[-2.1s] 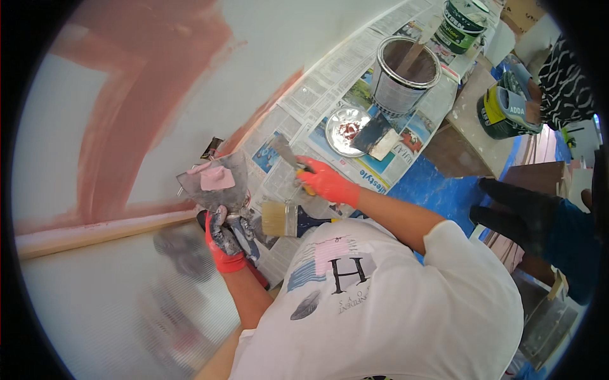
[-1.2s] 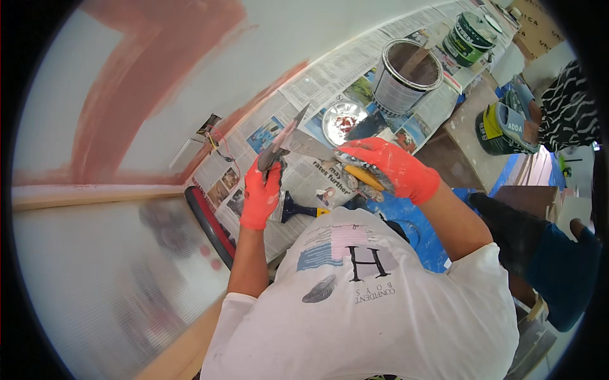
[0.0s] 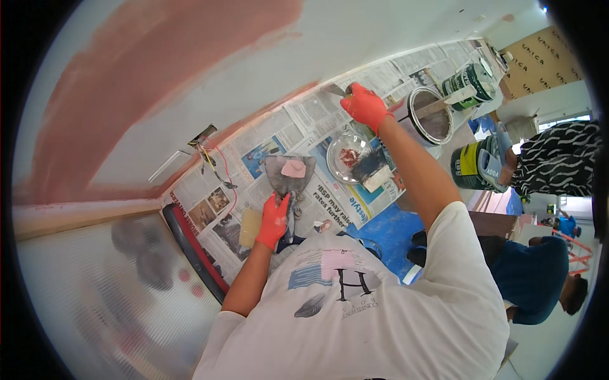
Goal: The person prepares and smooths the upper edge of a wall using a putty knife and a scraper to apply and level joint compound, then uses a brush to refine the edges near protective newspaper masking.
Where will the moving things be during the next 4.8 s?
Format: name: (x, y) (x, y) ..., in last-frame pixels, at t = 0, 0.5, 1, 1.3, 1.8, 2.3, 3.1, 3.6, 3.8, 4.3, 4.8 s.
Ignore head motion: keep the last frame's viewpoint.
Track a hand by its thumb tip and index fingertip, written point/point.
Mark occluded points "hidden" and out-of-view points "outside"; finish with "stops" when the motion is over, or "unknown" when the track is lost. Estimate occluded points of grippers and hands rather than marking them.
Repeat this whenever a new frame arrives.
wide scraper with pink putty: (289, 177) (296, 181) (297, 181) (296, 182) (294, 183) (296, 183) (308, 176) (327, 190) (307, 153) (312, 168) (286, 160)
narrow yellow-handled putty knife: (346, 93) (334, 83) (337, 71) (347, 73) (342, 68) (356, 69) (365, 102) (399, 174) (405, 162) (382, 194) (448, 142)
left hand: (286, 201)/(287, 192) (291, 215)/(294, 199) (291, 214)/(294, 198) (291, 215)/(294, 199) (288, 216)/(292, 200) (292, 215)/(293, 200) (288, 189)/(297, 192) (288, 215)/(300, 198) (290, 195)/(294, 177) (296, 192)/(297, 174) (285, 196)/(283, 179)
right hand: (346, 100)/(351, 93) (338, 87)/(346, 79) (340, 73)/(345, 66) (352, 76)/(355, 70) (347, 69)/(350, 63) (362, 70)/(364, 66) (395, 120)/(380, 107) (421, 184)/(411, 170) (417, 187)/(413, 165) (395, 216)/(395, 197) (449, 178)/(459, 151)

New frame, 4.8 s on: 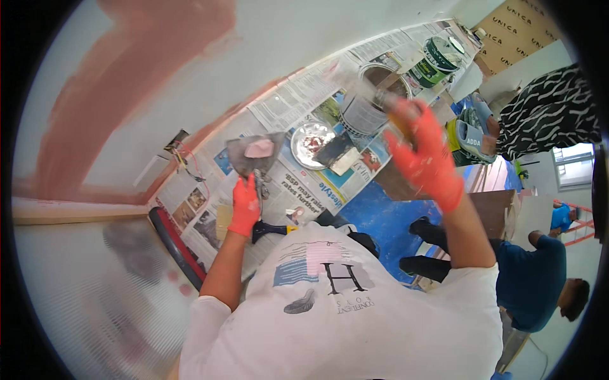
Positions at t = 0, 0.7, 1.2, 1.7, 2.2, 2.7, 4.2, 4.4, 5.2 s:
wide scraper with pink putty: (255, 156) (241, 166) (244, 163) (244, 161) (245, 160) (244, 162) (321, 85) (326, 84) (242, 168)
narrow yellow-handled putty knife: (378, 96) (327, 51) (318, 54) (316, 57) (326, 53) (324, 53) (363, 39) (360, 48) (342, 47)
left hand: (257, 189)/(254, 174) (243, 193)/(235, 181) (243, 191)/(235, 180) (243, 190)/(237, 178) (243, 185)/(237, 178) (241, 185)/(237, 180) (318, 103)/(299, 101) (322, 99)/(301, 100) (255, 197)/(245, 188)
right hand: (392, 134)/(391, 100) (337, 48)/(328, 45) (326, 51)/(317, 48) (323, 53)/(314, 49) (336, 50)/(330, 47) (332, 49)/(325, 47) (373, 28)/(367, 30) (370, 38)/(364, 38) (351, 45)/(344, 42)

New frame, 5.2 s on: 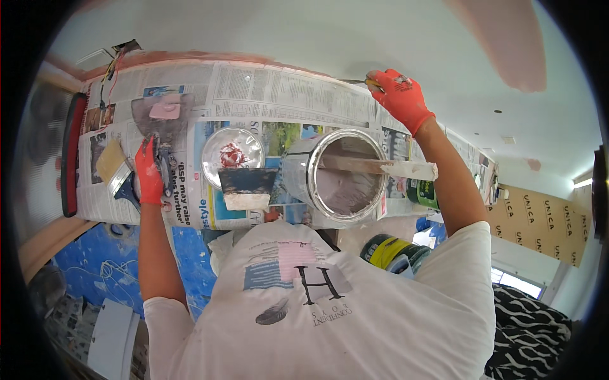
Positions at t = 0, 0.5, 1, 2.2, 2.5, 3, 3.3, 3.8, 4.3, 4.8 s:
wide scraper with pink putty: (163, 117) (162, 119) (163, 118) (304, 116) (311, 127) (298, 106) (294, 105) (155, 134) stops
narrow yellow-handled putty knife: (365, 82) (356, 78) (371, 81) (392, 85) (399, 99) (401, 94) (395, 87) (388, 89) (379, 85) (379, 82)
left hand: (151, 155)/(150, 139) (153, 155)/(153, 138) (153, 153)/(154, 139) (249, 124)/(266, 102) (252, 139)/(272, 108) (245, 123)/(263, 103) (243, 125)/(254, 100) (147, 170)/(144, 151) stops
right hand: (376, 88)/(373, 80) (366, 84)/(363, 75) (381, 87)/(380, 79) (423, 69)/(400, 79) (423, 102)/(415, 89) (433, 95)/(427, 86) (423, 93)/(422, 82) (397, 95)/(398, 87) (388, 90)/(387, 82) (389, 92)/(388, 81)

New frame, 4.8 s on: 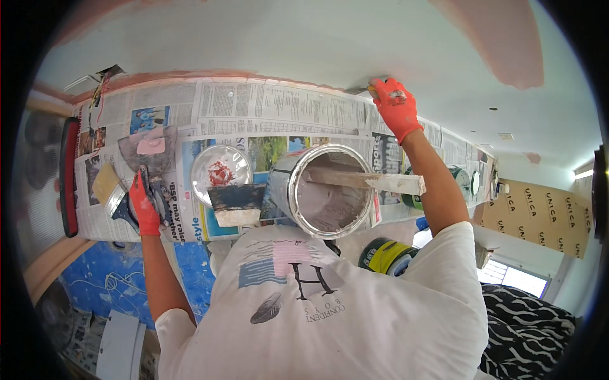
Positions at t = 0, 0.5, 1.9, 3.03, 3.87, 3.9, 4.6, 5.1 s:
wide scraper with pink putty: (149, 150) (152, 150) (252, 96) (140, 156) stops
narrow yellow-handled putty knife: (367, 88) (358, 90) (348, 99) (381, 103) (393, 103) (393, 103) (396, 103) (384, 95)
left hand: (144, 189)/(140, 171) (146, 188)/(141, 169) (231, 149)/(232, 126) (150, 194)/(139, 176) stops
right hand: (378, 98)/(376, 87) (370, 97)/(367, 87) (375, 104)/(375, 92) (390, 113)/(390, 104) (401, 111)/(401, 101) (401, 111)/(401, 101) (404, 112)/(403, 99) (393, 103)/(391, 93)

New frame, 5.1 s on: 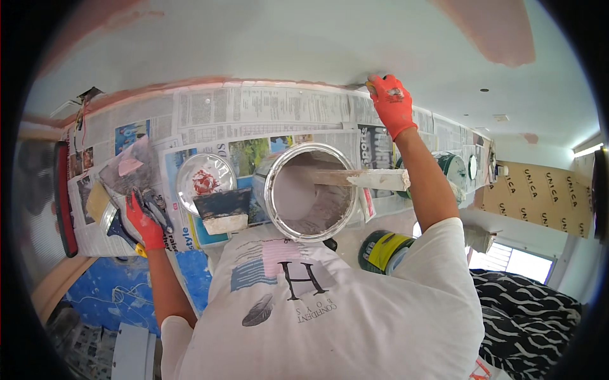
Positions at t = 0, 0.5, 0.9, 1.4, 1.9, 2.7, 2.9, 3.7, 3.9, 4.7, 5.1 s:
wide scraper with pink putty: (128, 170) (130, 169) (129, 167) (171, 168) (164, 207) (226, 197) (98, 177) (66, 161) (48, 175) (100, 229) (46, 146)
narrow yellow-handled putty knife: (366, 85) (382, 90) (382, 86) (508, 176) (223, 268) (403, 214) (238, 140) (130, 139) (149, 159) (125, 280) (290, 175)
open metal putty can with stir stick: (308, 191) (308, 191) (308, 191) (308, 191) (308, 191) (272, 252) (141, 197) (97, 177) stops
left hand: (142, 206)/(133, 191) (143, 207)/(132, 190) (140, 202)/(134, 188) (143, 193)/(156, 182) (125, 199)/(143, 191) (151, 223)/(181, 195) (77, 210)/(91, 191) (58, 186)/(68, 179) (57, 214)/(55, 187) (83, 241)/(97, 248) (40, 188)/(53, 183)
right hand: (377, 92)/(374, 82) (391, 96)/(389, 86) (393, 95)/(391, 86) (509, 201)/(496, 183) (254, 284)/(244, 271) (342, 239)/(375, 218) (202, 208)/(210, 178) (123, 166)/(134, 152) (144, 195)/(152, 171) (117, 275)/(113, 254) (277, 183)/(298, 169)

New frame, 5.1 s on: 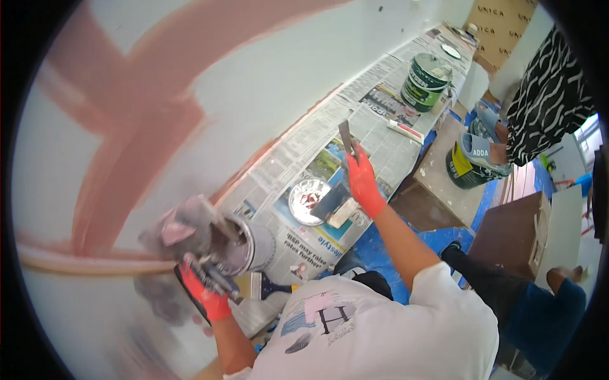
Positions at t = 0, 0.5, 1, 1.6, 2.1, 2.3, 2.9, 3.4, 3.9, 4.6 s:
wide scraper with pink putty: (181, 236) (167, 262) (171, 249) (170, 253) (173, 251) (177, 243) (213, 268) (207, 259) (180, 265) (183, 252)
narrow yellow-handled putty knife: (350, 148) (345, 93) (339, 95) (309, 119) (279, 144) (274, 151) (278, 164) (321, 151) (340, 95) (320, 117)
left hand: (186, 266)/(198, 260) (201, 279)/(179, 273) (209, 271)/(181, 265) (194, 277)/(180, 265) (191, 276)/(188, 265) (183, 263)/(198, 262) (200, 274)/(214, 278) (219, 284)/(206, 258) (213, 282)/(183, 279) (214, 276)/(192, 267)
right hand: (348, 156)/(351, 143) (335, 105)/(338, 100) (332, 96)/(340, 93) (301, 124)/(308, 119) (272, 150)/(280, 141) (267, 156)/(276, 147) (282, 180)/(280, 154) (330, 172)/(320, 152) (337, 96)/(342, 92) (317, 122)/(320, 113)

